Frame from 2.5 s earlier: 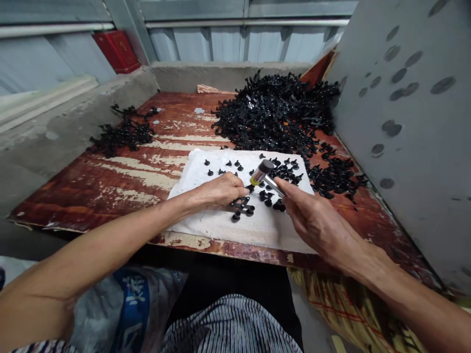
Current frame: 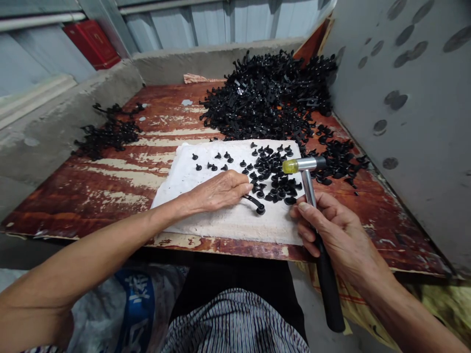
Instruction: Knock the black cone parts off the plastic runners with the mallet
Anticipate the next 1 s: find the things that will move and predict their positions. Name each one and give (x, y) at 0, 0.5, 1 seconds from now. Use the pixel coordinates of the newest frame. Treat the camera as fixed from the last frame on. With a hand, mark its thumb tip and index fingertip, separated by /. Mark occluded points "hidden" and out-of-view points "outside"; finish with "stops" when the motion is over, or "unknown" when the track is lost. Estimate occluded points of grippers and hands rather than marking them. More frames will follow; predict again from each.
mallet with yellow tip and black handle: (315, 220) (315, 218) (305, 191)
right hand: (296, 201)/(300, 209) (295, 202)/(299, 210) (296, 197)/(286, 164)

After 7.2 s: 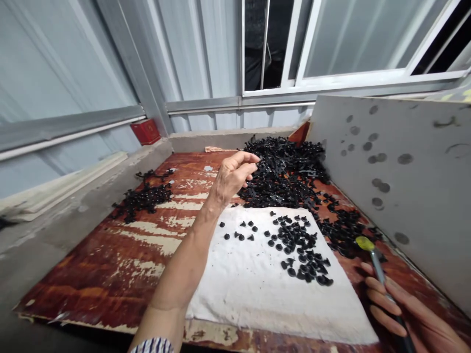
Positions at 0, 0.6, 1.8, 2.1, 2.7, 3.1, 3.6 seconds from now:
mallet with yellow tip and black handle: (383, 284) (378, 276) (382, 287) (383, 288) (384, 292) (401, 315) outside
black plastic lattice runner: hidden hidden hidden hidden (252, 188) (295, 222) (341, 297)
left hand: (253, 169)/(258, 165) (266, 189)/(271, 189) (256, 190)/(253, 189) (258, 189)/(257, 187) (255, 175)/(249, 183) (300, 204)/(288, 212) (346, 273)/(338, 289)
right hand: (370, 277)/(360, 265) (377, 276)/(365, 268) (374, 280)/(362, 269) (377, 278)/(363, 269) (377, 279)/(361, 267) (388, 287)/(382, 284) (381, 316)/(375, 312)

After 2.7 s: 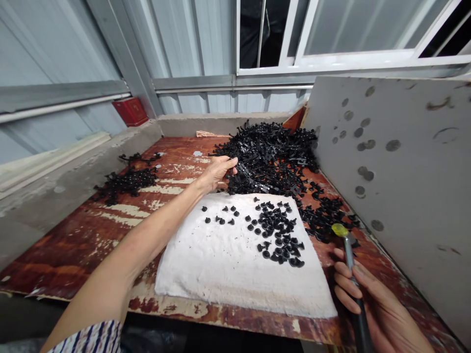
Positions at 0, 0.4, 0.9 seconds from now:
mallet with yellow tip and black handle: (352, 275) (362, 296) (349, 335)
black plastic lattice runner: (237, 173) (273, 206) (306, 278)
left hand: (241, 159)/(234, 167) (280, 188)/(267, 196) (314, 256)/(305, 270)
right hand: (346, 263)/(335, 252) (353, 271)/(351, 268) (339, 296)/(337, 293)

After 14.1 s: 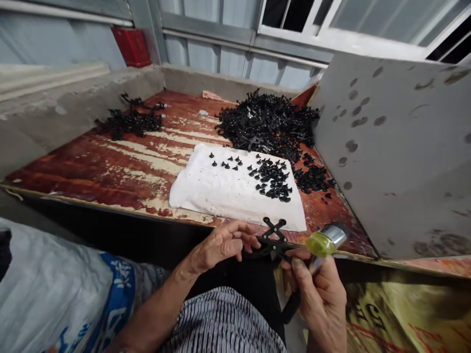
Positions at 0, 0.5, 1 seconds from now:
mallet with yellow tip and black handle: (311, 270) (240, 222) (252, 203)
black plastic lattice runner: (272, 242) (216, 205) (205, 168)
left hand: (245, 241)/(259, 233) (217, 193)/(222, 214) (209, 156)/(212, 170)
right hand: (295, 258)/(295, 256) (224, 224)/(223, 217) (240, 197)/(237, 201)

